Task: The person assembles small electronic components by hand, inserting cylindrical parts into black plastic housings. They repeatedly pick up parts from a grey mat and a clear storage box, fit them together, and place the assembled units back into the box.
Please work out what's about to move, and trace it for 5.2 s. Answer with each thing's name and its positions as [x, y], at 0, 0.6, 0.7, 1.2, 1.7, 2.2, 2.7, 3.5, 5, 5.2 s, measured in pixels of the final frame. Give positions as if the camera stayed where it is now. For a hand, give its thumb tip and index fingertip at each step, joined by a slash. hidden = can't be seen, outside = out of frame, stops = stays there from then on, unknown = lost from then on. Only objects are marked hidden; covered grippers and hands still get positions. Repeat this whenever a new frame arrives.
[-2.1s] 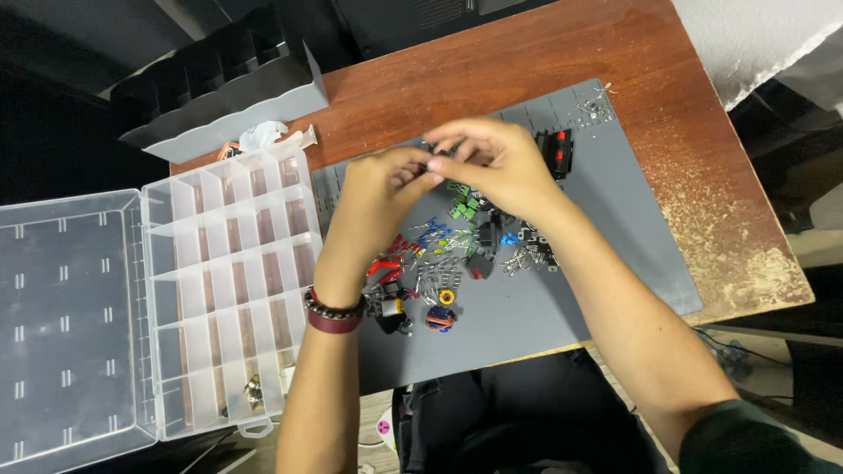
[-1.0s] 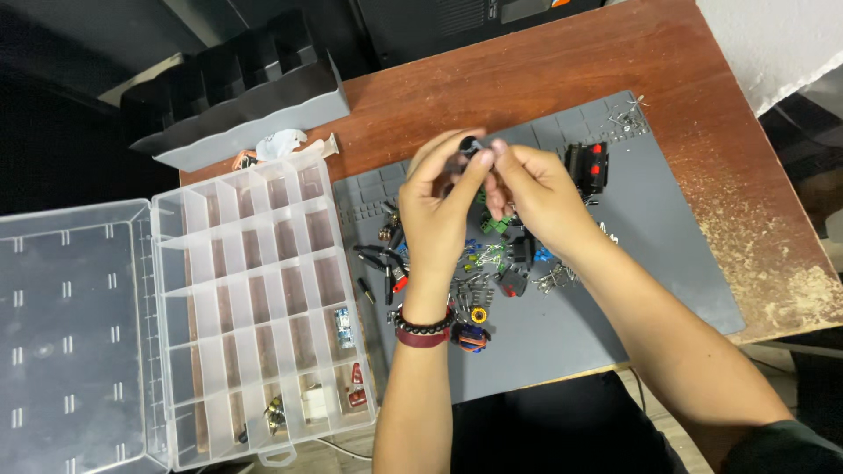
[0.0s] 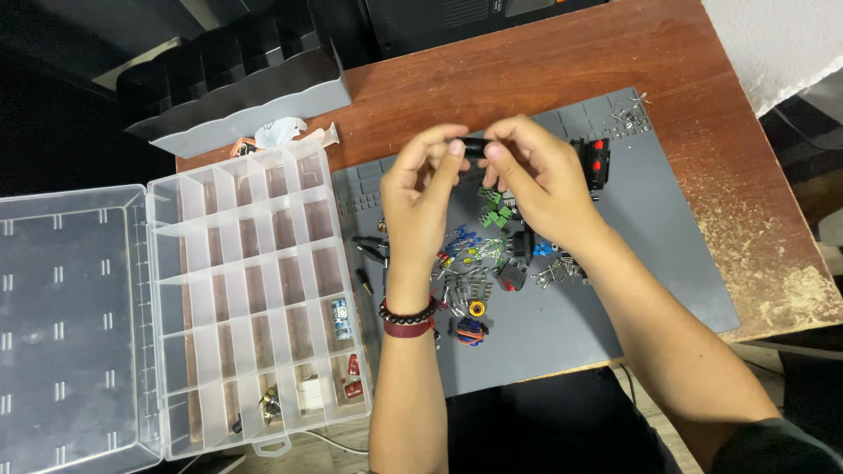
left hand: [461, 144]/[465, 129] [489, 155]/[479, 121] [482, 151]/[464, 119] [481, 158]/[471, 133] [478, 161]/[477, 145] [478, 165]/[471, 156] [465, 155]/[467, 151] [466, 155]/[466, 146] [463, 160]/[460, 137] [463, 158]/[462, 144]
right hand: [492, 146]/[484, 145] [499, 133]/[470, 173] [505, 129]/[478, 159] [497, 143]/[489, 127] [491, 144]/[489, 133] [490, 161]/[491, 163] [483, 163]/[490, 141] [487, 163]/[497, 140] [479, 169]/[485, 156] [487, 151]/[484, 128]

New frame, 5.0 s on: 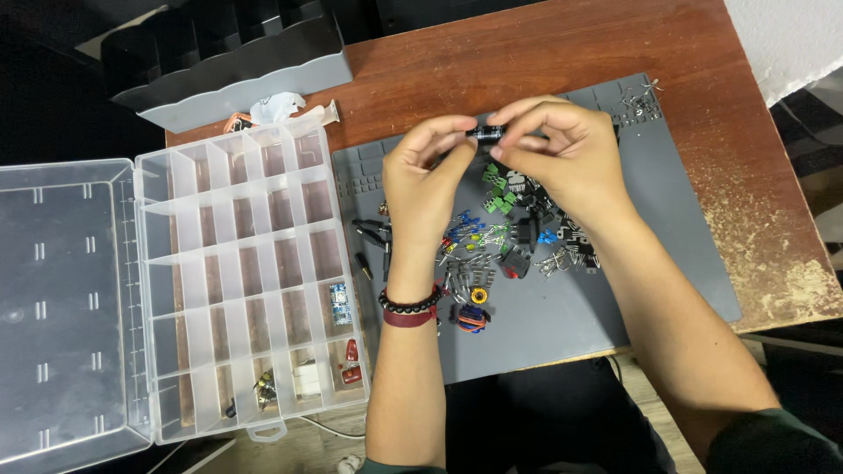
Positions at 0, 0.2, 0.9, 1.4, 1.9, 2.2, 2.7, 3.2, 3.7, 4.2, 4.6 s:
left hand: [473, 142]/[472, 117] [474, 140]/[473, 124] [474, 141]/[472, 122] [479, 140]/[474, 114] [477, 128]/[462, 87] [485, 132]/[484, 114] [494, 145]/[492, 115] [498, 139]/[506, 116] [497, 146]/[482, 113] [505, 152]/[488, 136] [501, 140]/[499, 121]
right hand: [490, 152]/[498, 138] [499, 132]/[498, 107] [493, 140]/[497, 106] [486, 151]/[500, 135] [472, 172]/[480, 102] [479, 155]/[491, 101] [482, 140]/[489, 113] [488, 135]/[487, 112] [482, 140]/[483, 115] [484, 150]/[490, 109] [489, 140]/[502, 97]

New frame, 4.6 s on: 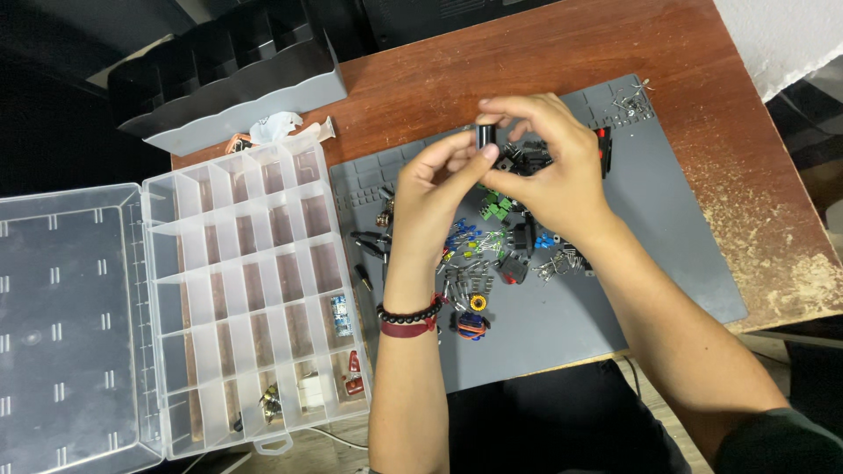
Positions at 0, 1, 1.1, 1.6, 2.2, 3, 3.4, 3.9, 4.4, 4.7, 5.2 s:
left hand: [488, 148]/[486, 129] [474, 149]/[485, 146] [474, 146]/[492, 152] [519, 174]/[499, 107] [517, 172]/[484, 105] [504, 166]/[477, 104] stops
right hand: [476, 149]/[485, 106] [469, 175]/[502, 89] [469, 168]/[484, 131] [511, 109]/[494, 136] [502, 138]/[482, 122] [499, 128]/[477, 115] [497, 141]/[487, 119] [491, 147]/[487, 116] [498, 152]/[489, 116] [498, 131]/[478, 116] [500, 131]/[476, 125]

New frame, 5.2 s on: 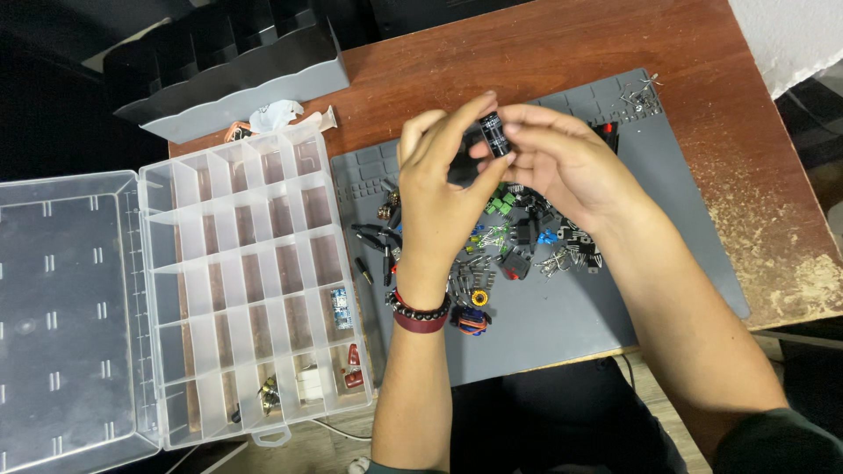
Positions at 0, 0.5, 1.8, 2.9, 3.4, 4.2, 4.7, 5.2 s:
left hand: [510, 158]/[489, 98] [511, 157]/[489, 96] [514, 156]/[493, 98] [490, 140]/[487, 120] [476, 139]/[478, 126] [481, 138]/[481, 118] [478, 142]/[464, 121] [482, 142]/[467, 114]
right hand: [508, 124]/[482, 118] [509, 120]/[484, 118] [499, 144]/[497, 109] [499, 150]/[505, 119] [496, 141]/[504, 119] [498, 137]/[504, 107] [495, 145]/[501, 95] [491, 149]/[495, 117]

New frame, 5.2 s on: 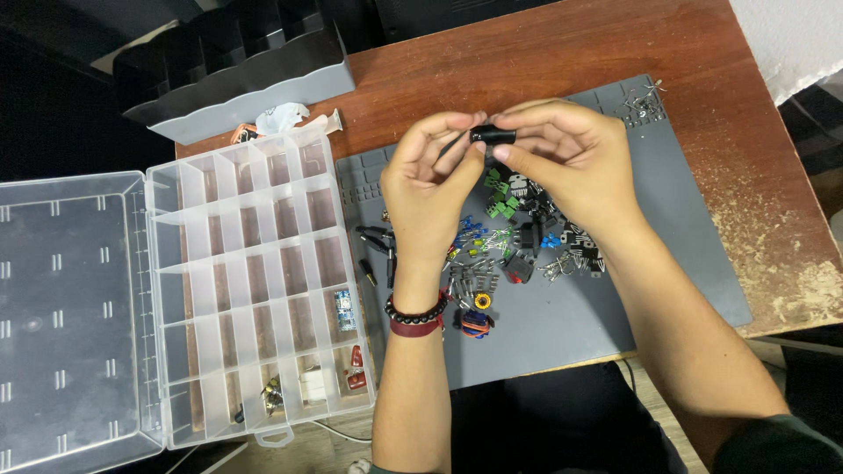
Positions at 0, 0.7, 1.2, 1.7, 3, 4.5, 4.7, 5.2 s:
black cylindrical capacitor: [494, 136] [500, 130] [509, 129] [503, 135] [212, 426] [236, 401] stops
slim black plug connector: [390, 270] [390, 270] [390, 270] [390, 270] [390, 270] [390, 270] [392, 258] [421, 204]
left hand: [486, 146]/[472, 119] [496, 147]/[486, 112] [494, 147]/[485, 115] [498, 135]/[493, 104] [207, 417]/[200, 412] [364, 306]/[359, 292] [398, 264]/[388, 272] [427, 202]/[417, 192]
right hand: [496, 153]/[500, 121] [497, 151]/[520, 131] [505, 142]/[514, 113] [496, 162]/[514, 125] [545, 108]/[541, 107] [522, 117]/[525, 120] [528, 114]/[532, 120] [521, 124]/[525, 128]

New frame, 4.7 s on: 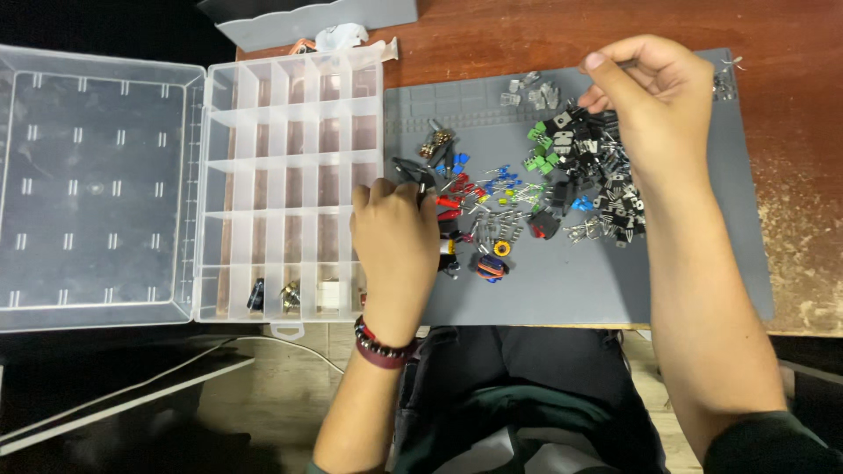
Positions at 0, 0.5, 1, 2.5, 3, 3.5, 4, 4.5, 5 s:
slim black plug connector: [421, 192] [462, 132] [522, 98] [522, 101] [532, 85] [530, 90] [533, 92] [549, 85] [532, 83]
left hand: [427, 195]/[415, 203] [469, 125]/[461, 115] [513, 92]/[510, 76] [513, 85]/[523, 71] [521, 85]/[517, 64] [514, 82]/[520, 74] [536, 90]/[530, 69] [540, 99]/[541, 85] [531, 87]/[519, 52]
right hand: [589, 58]/[591, 64] [578, 67]/[582, 72] [540, 95]/[540, 80] [515, 105]/[523, 60] [550, 83]/[561, 72] [544, 84]/[535, 91] [552, 74]/[533, 120] [567, 70]/[557, 55] [543, 83]/[573, 19]

